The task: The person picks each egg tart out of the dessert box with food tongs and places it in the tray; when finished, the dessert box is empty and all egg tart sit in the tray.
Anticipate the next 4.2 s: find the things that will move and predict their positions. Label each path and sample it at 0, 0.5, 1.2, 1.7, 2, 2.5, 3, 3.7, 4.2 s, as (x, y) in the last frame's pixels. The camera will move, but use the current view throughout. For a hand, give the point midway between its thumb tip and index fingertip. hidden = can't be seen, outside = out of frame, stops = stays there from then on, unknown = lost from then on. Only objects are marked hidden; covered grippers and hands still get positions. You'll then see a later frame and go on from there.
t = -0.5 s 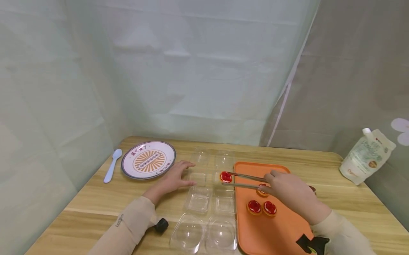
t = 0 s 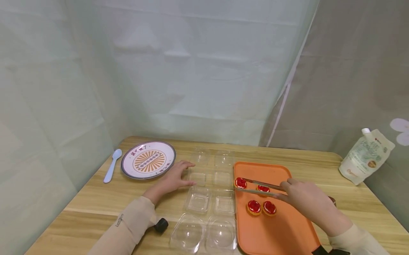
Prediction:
metal food tongs: (272, 191) (280, 196) (280, 197) (283, 203) (282, 203) (283, 202) (296, 192) (317, 191) (322, 198)
egg tart with red topping: (240, 183) (248, 189) stops
right hand: (275, 199) (282, 205) (281, 205) (285, 211) (283, 211) (285, 209) (299, 203) (322, 201) (328, 205)

